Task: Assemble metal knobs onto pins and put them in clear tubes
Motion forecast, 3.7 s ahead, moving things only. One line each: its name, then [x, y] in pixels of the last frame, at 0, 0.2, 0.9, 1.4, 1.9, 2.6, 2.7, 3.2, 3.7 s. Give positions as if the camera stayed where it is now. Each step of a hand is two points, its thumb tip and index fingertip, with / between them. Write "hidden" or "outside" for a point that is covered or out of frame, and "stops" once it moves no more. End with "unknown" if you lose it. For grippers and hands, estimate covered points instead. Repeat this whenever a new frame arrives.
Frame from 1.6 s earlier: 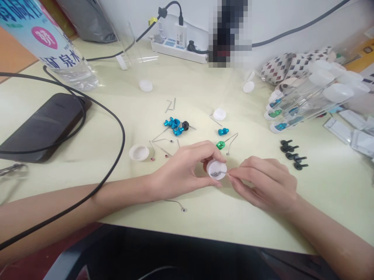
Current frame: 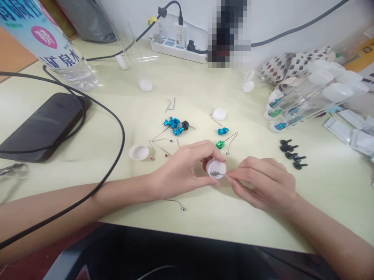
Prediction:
small silver hex key: [224, 174] [224, 174] [220, 172] [223, 166] [223, 168] [223, 166] [223, 167] [222, 169] [223, 170]
left hand: [223, 184]/[225, 169] [223, 183]/[226, 168] [224, 184]/[224, 167] [221, 176]/[219, 161] [223, 179]/[220, 161] [223, 178]/[220, 164] stops
right hand: [232, 177]/[232, 179] [231, 178]/[232, 179] [231, 174]/[228, 174] [233, 168]/[230, 168] [232, 169]/[230, 170] [236, 167]/[232, 168] [236, 167]/[231, 169] stops

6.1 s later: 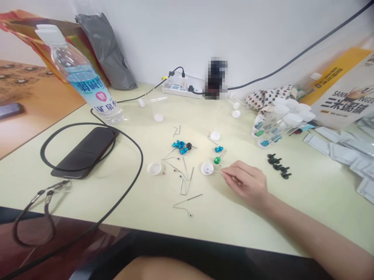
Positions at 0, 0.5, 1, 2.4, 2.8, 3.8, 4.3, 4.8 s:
white cap holding tiny screws: [207, 168] [207, 168] [207, 168] [210, 177] stops
small silver hex key: [219, 170] [215, 168] [214, 167] [213, 174] stops
right hand: [227, 174]/[222, 175] [224, 172]/[219, 172] [221, 170]/[217, 171] [220, 176]/[215, 176] stops

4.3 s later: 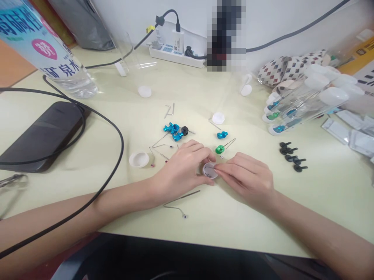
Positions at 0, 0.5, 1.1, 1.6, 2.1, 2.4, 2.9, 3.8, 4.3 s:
small silver hex key: [213, 168] [213, 169] [217, 162] [217, 162] [216, 162] [215, 161] [217, 163] [216, 166] [217, 167]
left hand: [219, 182]/[213, 169] [218, 182]/[214, 170] [217, 176]/[215, 161] [216, 175]/[216, 161] [215, 174]/[214, 160] [215, 173]/[213, 160] [215, 173]/[213, 158] [216, 175]/[217, 161] [216, 174]/[216, 160]
right hand: [220, 173]/[216, 172] [220, 172]/[216, 172] [225, 165]/[224, 165] [228, 165]/[224, 166] [226, 164]/[221, 167] [227, 164]/[220, 165] [229, 166]/[223, 165] [228, 169]/[223, 168] [228, 169]/[221, 169]

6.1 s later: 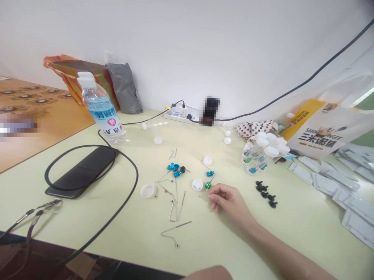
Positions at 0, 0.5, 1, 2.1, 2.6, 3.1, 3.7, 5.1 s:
small silver hex key: [205, 198] [206, 197] [208, 198] [230, 176] [231, 176] [229, 176] [218, 182] [215, 187]
green metal knob on bent pin: [208, 185] [208, 185] [208, 185] [210, 185] [207, 180] [204, 173] [206, 177] [205, 183]
right hand: [210, 195]/[210, 198] [210, 196]/[211, 199] [212, 197]/[213, 199] [230, 179]/[231, 184] [231, 179]/[231, 183] [230, 180]/[230, 184] [224, 187]/[225, 191] [223, 193]/[222, 196]

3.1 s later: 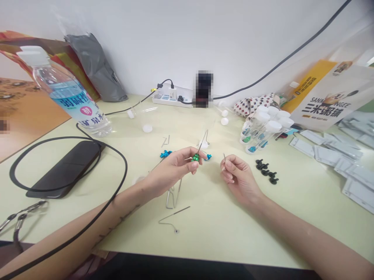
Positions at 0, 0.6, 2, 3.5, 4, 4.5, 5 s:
small silver hex key: [224, 159] [213, 166] [210, 171] [210, 173] [208, 173] [210, 170] [210, 174]
green metal knob on bent pin: [196, 158] [200, 162] [199, 168] [197, 170] [196, 170] [195, 167] [198, 173]
left hand: [201, 163]/[208, 161] [202, 164]/[206, 161] [204, 172]/[203, 170] [205, 175]/[206, 174] [202, 174]/[205, 174] [204, 171]/[205, 171] [206, 178]/[207, 177]
right hand: [226, 162]/[226, 166] [220, 170]/[221, 174] [219, 177]/[218, 180] [220, 178]/[217, 178] [218, 175]/[218, 183] [221, 176]/[213, 170] [223, 180]/[217, 181]

